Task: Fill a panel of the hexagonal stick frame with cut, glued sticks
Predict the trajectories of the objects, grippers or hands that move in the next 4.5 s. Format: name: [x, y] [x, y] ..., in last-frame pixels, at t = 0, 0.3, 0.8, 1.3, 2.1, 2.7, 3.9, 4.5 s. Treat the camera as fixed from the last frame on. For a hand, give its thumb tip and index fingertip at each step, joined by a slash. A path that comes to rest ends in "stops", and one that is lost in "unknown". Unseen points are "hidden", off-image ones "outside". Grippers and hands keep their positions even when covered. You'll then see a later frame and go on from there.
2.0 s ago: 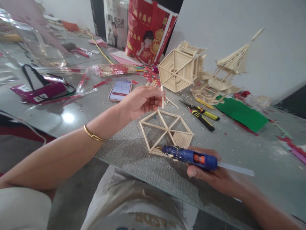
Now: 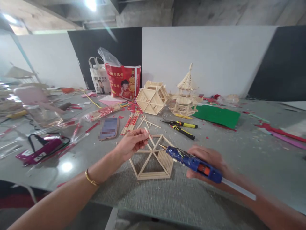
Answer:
blue hot glue gun: [194, 164] [191, 164] [191, 165] [192, 165] [192, 159] [192, 161] hidden [235, 142]
short wooden stick: [150, 137] [151, 137] [151, 137] [153, 141] [159, 153] [158, 152] [151, 160] [152, 168]
left hand: [151, 134]/[148, 137] [152, 136]/[149, 138] [152, 135]/[149, 137] [155, 138]/[151, 140] [161, 150]/[159, 151] [160, 148]/[157, 149] [158, 156]/[157, 155] [157, 164]/[160, 167]
right hand: [186, 175]/[190, 164] [184, 176]/[188, 165] [184, 179]/[187, 165] [184, 177]/[189, 167] [184, 168]/[191, 163] [183, 168]/[191, 165] unknown

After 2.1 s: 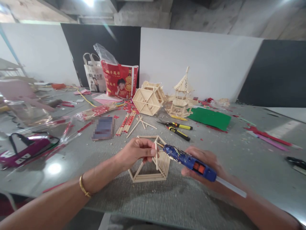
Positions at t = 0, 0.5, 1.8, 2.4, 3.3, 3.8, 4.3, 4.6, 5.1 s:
blue hot glue gun: [189, 162] [189, 164] hidden [234, 145] stops
short wooden stick: [156, 155] [155, 154] [148, 162] [148, 170] [150, 172] stops
left hand: [159, 152]/[156, 153] [158, 150]/[154, 151] [154, 159]/[154, 158] [153, 167]/[156, 169] [152, 168]/[154, 174] [152, 169]/[156, 176] [153, 169]/[157, 177] [153, 170]/[158, 178] [154, 172]/[159, 178]

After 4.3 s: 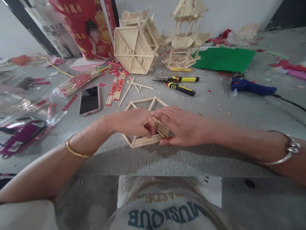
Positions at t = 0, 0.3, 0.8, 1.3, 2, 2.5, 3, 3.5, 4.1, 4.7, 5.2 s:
left hand: [147, 135]/[153, 141] [148, 135]/[154, 141] [149, 137]/[155, 141] [149, 137]/[155, 140] [143, 139]/[148, 142] [144, 139]/[149, 142] [144, 140]/[148, 142] [144, 139]/[148, 142] [146, 139]/[151, 140] [145, 137]/[152, 139] [144, 136]/[149, 141]

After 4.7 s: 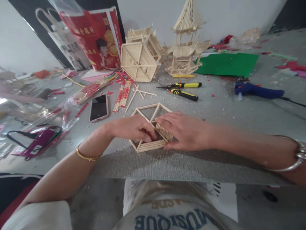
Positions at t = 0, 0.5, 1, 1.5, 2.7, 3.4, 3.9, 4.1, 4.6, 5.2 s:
long wooden stick: [147, 93] [147, 93] [147, 93] [144, 94] [169, 112] [159, 128] [160, 134] [161, 134] [160, 136] [162, 137]
left hand: [150, 141]/[157, 143] [149, 140]/[154, 146] [124, 102]/[127, 103] [139, 90]/[136, 87] [169, 124]/[165, 120] [156, 132]/[154, 134] [155, 137]/[155, 138] [155, 138]/[157, 140] stops
right hand: [163, 147]/[156, 126] [163, 146]/[155, 123] [163, 146]/[157, 122] [167, 125]/[175, 131] [170, 100]/[171, 107] [174, 104]/[174, 103] [172, 106]/[172, 107] [172, 107]/[172, 107] stops

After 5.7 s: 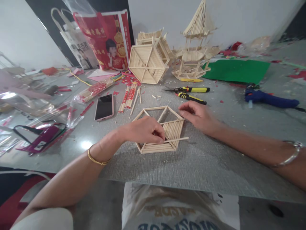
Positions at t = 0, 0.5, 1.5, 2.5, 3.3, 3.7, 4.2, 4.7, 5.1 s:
yellow and black pliers: [190, 93] [190, 93] [190, 93] [190, 93] [181, 94] [187, 92] [180, 115] [178, 117] [178, 118]
long wooden stick: [170, 141] [170, 140] [166, 140] [170, 130] [151, 103] [135, 96] [140, 99] [148, 101] [150, 102]
left hand: [162, 141]/[163, 145] [161, 140]/[162, 144] [160, 140]/[164, 144] [163, 130]/[168, 133] [147, 106]/[146, 109] [134, 99]/[131, 106] [141, 103]/[139, 107] [147, 107]/[144, 109] [149, 108]/[145, 110]
right hand: [180, 112]/[179, 111] [180, 111]/[179, 111] [171, 140]/[171, 143] [175, 130]/[173, 133] [180, 101]/[183, 95] [193, 98]/[187, 97] [180, 122]/[180, 114] [180, 126]/[178, 116] [183, 127]/[179, 118]

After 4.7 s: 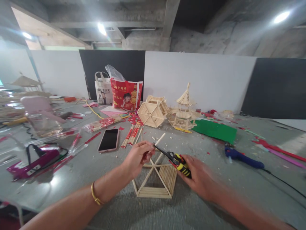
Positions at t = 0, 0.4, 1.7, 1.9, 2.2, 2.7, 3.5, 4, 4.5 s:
yellow and black pliers: [177, 162] [177, 162] [175, 153] [174, 151] [176, 152] [172, 152] [176, 148] [185, 140] [185, 140]
long wooden stick: [156, 144] [157, 145] [154, 136] [153, 134] [154, 136] [150, 138] [142, 132] [143, 134] [149, 140]
right hand: [179, 171]/[177, 160] [182, 172]/[177, 163] [179, 164]/[174, 156] [178, 162]/[175, 157] [178, 161]/[176, 158] [174, 162]/[174, 159] [177, 156]/[177, 152] [177, 137]/[180, 135] [155, 138]/[154, 142]

